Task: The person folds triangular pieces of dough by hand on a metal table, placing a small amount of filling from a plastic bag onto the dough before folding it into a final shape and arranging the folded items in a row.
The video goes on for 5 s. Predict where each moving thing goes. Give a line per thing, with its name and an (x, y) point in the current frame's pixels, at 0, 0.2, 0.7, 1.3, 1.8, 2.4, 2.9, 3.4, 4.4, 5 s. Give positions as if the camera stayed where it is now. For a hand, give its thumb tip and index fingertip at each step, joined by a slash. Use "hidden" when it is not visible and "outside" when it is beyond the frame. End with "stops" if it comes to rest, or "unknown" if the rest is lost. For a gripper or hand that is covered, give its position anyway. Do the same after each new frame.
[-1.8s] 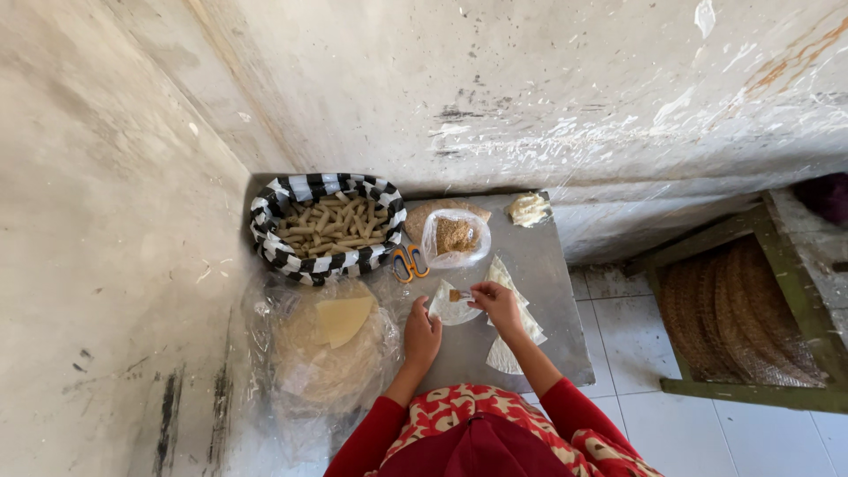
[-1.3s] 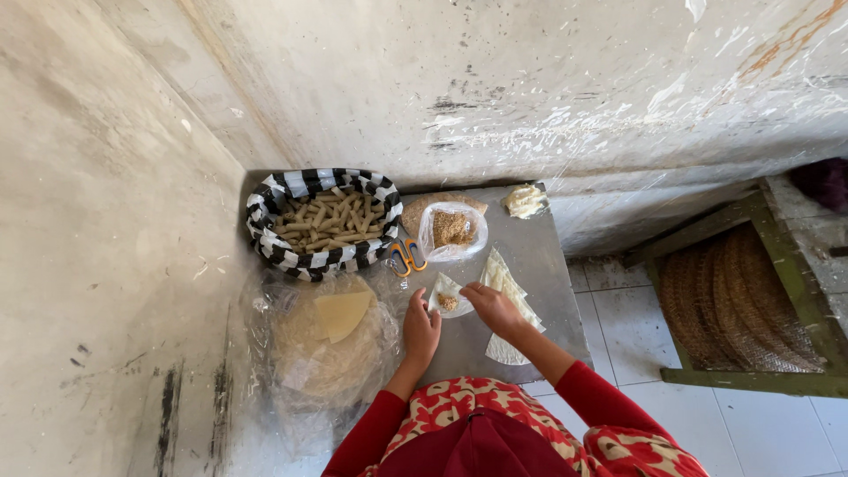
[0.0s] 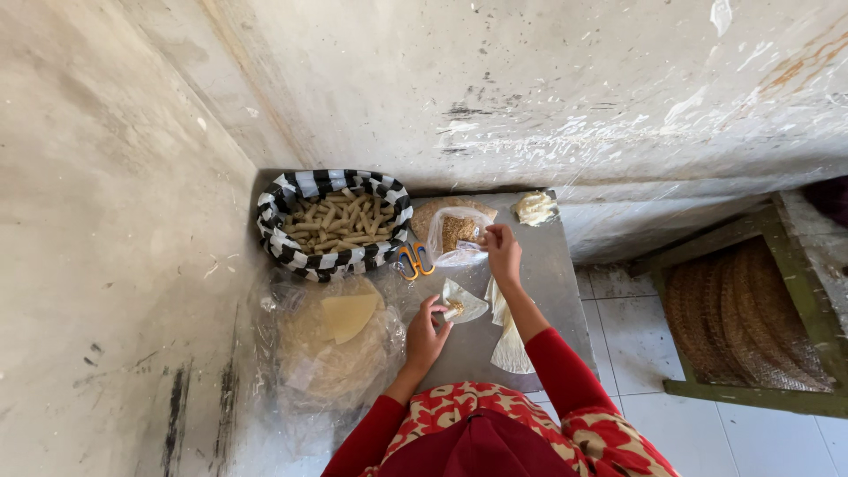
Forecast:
triangular dough wrapper: (460, 303) (457, 302) (459, 301) (456, 302) (451, 300) (452, 297) (452, 293) (452, 307) (458, 283) (392, 233)
triangular dough wrapper: (510, 352) (510, 352) (510, 352) (510, 352) (510, 352) (510, 352) (510, 352) (510, 352) (510, 352) (526, 279)
left hand: (450, 323)/(436, 296) (450, 324)/(438, 297) (449, 326)/(449, 307) (448, 314)/(445, 311) (449, 309)/(445, 306) (448, 309)/(444, 305) (447, 302)/(444, 299) (447, 311)/(439, 310) (454, 293)/(450, 280) (383, 241)/(381, 243)
right hand: (488, 233)/(487, 230) (474, 285)/(478, 277) (471, 302)/(477, 288) (459, 320)/(456, 298) (450, 306)/(455, 289) (462, 306)/(459, 302) (460, 305)/(459, 298) (459, 309)/(460, 305) (502, 377)/(503, 365) (522, 295)/(523, 291)

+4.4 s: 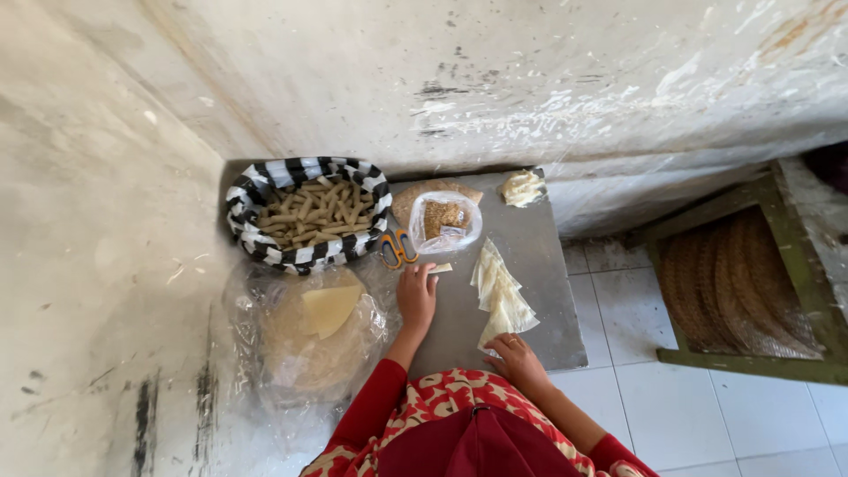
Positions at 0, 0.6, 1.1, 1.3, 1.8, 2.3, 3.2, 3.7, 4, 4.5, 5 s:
small clear plastic scoop: (453, 232) (453, 232) (453, 232) (451, 223) (460, 214) (454, 206) (463, 271) (450, 293) (462, 276) (461, 269) (461, 269)
triangular dough wrapper: (440, 268) (363, 221) hidden hidden hidden hidden hidden hidden hidden hidden hidden
triangular dough wrapper: (496, 331) (504, 261) (447, 285) (447, 285) (447, 285) (447, 285) (445, 288) (441, 289) stops
left hand: (436, 278)/(432, 265) (355, 231)/(353, 232) (386, 245)/(383, 239) (448, 283)/(438, 272) (439, 290)/(429, 284) (441, 292)/(431, 289) (438, 302)/(426, 288) (433, 300)/(424, 285) (430, 306)/(422, 290) (435, 313)/(425, 291) (435, 315)/(435, 306)
right hand: (487, 360)/(488, 348) (504, 277)/(505, 273) (460, 235)/(462, 232) (462, 226)/(465, 217) (471, 216)/(476, 216) (458, 204)/(460, 204) (476, 270)/(474, 270) (462, 298)/(460, 292) (470, 270)/(476, 266) (456, 300)/(463, 292) (449, 305)/(449, 298)

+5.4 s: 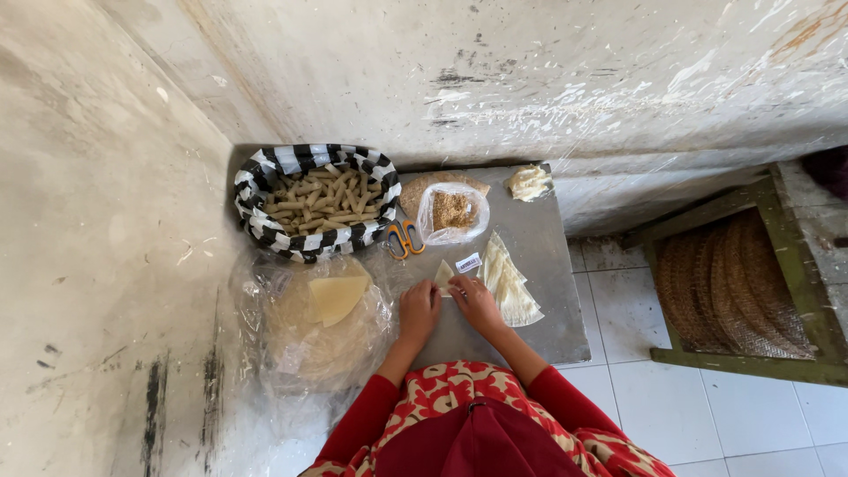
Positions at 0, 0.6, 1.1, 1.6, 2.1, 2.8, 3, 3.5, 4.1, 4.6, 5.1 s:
small clear plastic scoop: (468, 264) (468, 264) (468, 264) (468, 264) (468, 264) (468, 264) (468, 264) (468, 264) (468, 264) (467, 257) (470, 240)
triangular dough wrapper: (444, 281) (445, 281) (445, 279) (444, 290) (436, 275) (449, 262) (402, 210) (265, 185) stops
triangular dough wrapper: hidden hidden hidden hidden hidden (511, 303) (512, 300) (529, 296) (463, 276) (459, 292) (455, 290)
left hand: (439, 292)/(435, 291) (442, 301)/(438, 294) (441, 293)/(438, 290) (442, 298)/(433, 296) (427, 288)/(417, 278) (449, 264)/(440, 258) (406, 218)/(398, 216) (484, 280)/(485, 260) (431, 275)/(425, 272) (451, 300)/(436, 290) (449, 296)/(440, 293)
right hand: (451, 292)/(453, 283) (453, 296)/(451, 289) (452, 293)/(451, 286) (453, 294)/(454, 289) (451, 278)/(442, 250) (511, 327)/(511, 322) (520, 318)/(521, 315) (549, 296)/(543, 297) (470, 296)/(467, 279) (479, 246)/(475, 240) (474, 239)/(474, 235)

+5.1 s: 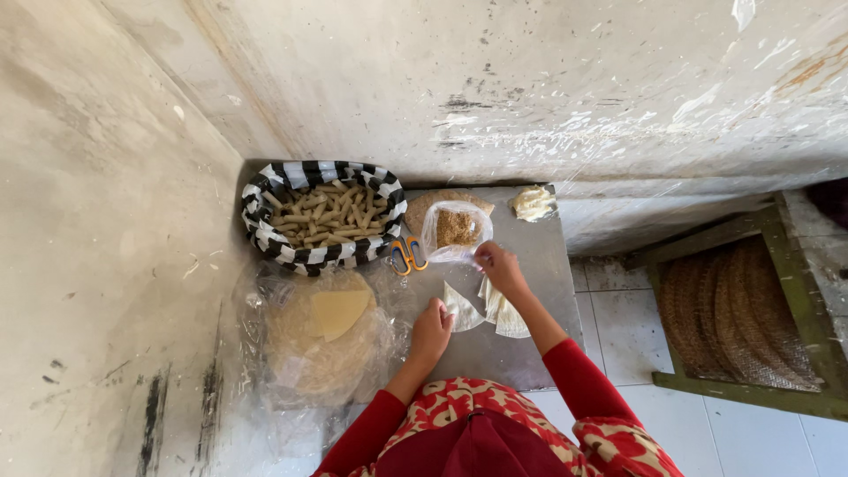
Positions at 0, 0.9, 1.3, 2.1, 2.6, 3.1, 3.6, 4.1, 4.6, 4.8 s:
small clear plastic scoop: (474, 260) (476, 236) (473, 263) (462, 316) (472, 293) stops
left hand: (452, 315)/(443, 311) (446, 313)/(437, 298) (445, 318)/(434, 300) (439, 327)/(433, 304) (432, 329)/(424, 308) (443, 341)/(435, 312) (440, 337)/(439, 331) (442, 324)/(438, 321) (443, 317)/(436, 306) (442, 317)/(435, 308)
right hand: (478, 258)/(478, 254) (479, 230)/(480, 228) (481, 265)/(480, 262) (473, 317)/(469, 311) (483, 288)/(488, 284) (459, 329)/(466, 322) (460, 326)/(458, 318) (447, 334)/(454, 316) (454, 319)/(458, 312) (460, 324)/(452, 316)

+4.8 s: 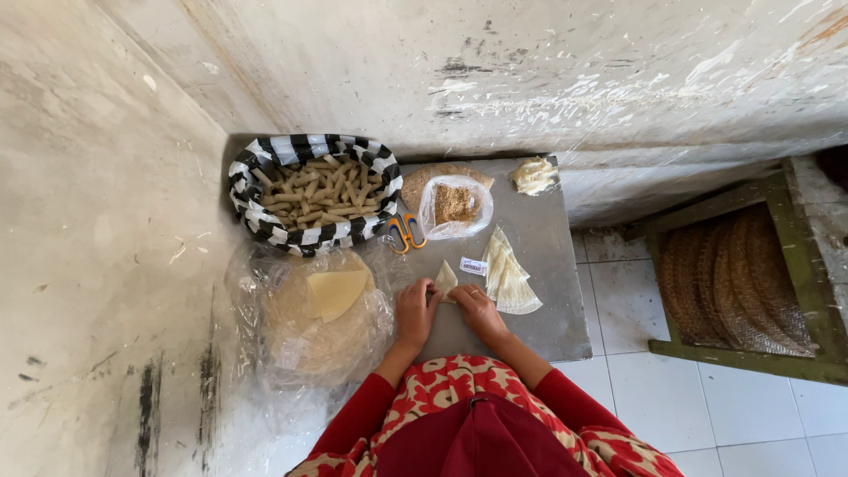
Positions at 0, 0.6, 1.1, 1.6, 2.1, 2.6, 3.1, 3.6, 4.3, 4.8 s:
small clear plastic scoop: (473, 266) (473, 266) (473, 266) (473, 266) (473, 266) (473, 266) (473, 266) (473, 266) (479, 267) (440, 272)
triangular dough wrapper: (445, 282) (444, 280) (443, 277) (446, 276) (445, 280) (444, 268) (450, 263) (433, 232) hidden hidden
triangular dough wrapper: hidden hidden hidden hidden hidden hidden hidden (517, 288) (540, 281) (511, 248)
left hand: (441, 294)/(434, 285) (436, 289)/(426, 279) (439, 291)/(437, 285) (439, 286)/(436, 283) (440, 287)/(435, 284) (429, 276)/(422, 264) (444, 275)/(443, 254) (432, 235)/(424, 230) (472, 267)/(467, 245) (436, 276)/(431, 275)
right hand: (459, 300)/(451, 293) (452, 293)/(452, 288) (449, 292)/(446, 286) (457, 294)/(450, 286) (450, 290)/(451, 282) (463, 278)/(456, 249) (498, 289)/(498, 283) (513, 310)/(513, 306) (560, 281)/(553, 279) (513, 270)/(512, 264)

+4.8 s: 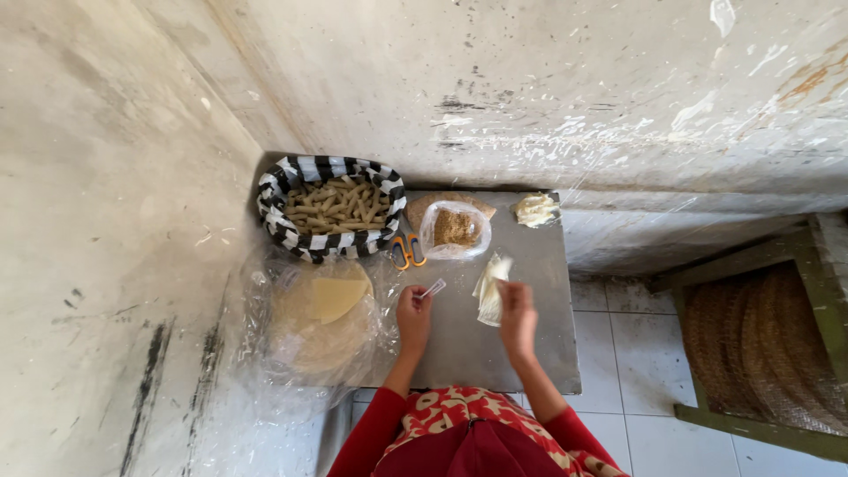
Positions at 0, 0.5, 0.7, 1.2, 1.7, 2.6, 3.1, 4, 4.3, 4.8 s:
small clear plastic scoop: (432, 289) (422, 294) (435, 295) (430, 290) (436, 285) (465, 239) (476, 243) (440, 318) (462, 293) (466, 284)
triangular dough wrapper: (500, 270) (432, 312) (432, 312) (432, 312) (432, 312) (432, 312) (432, 312) (428, 310) stops
left hand: (429, 293)/(425, 292) (419, 299)/(418, 296) (426, 297)/(425, 294) (421, 290)/(425, 285) (430, 289)/(427, 279) (438, 316)/(426, 305) (429, 309)/(421, 298) (422, 315)/(417, 298) stops
right hand: (503, 293)/(503, 289) (445, 295)/(449, 281) (446, 292)/(447, 289) (444, 288)/(442, 283) (457, 285)/(455, 280) (472, 237)/(473, 234) (485, 247)/(485, 243) (450, 325)/(447, 319) (476, 297)/(475, 284) (448, 319)/(457, 318)

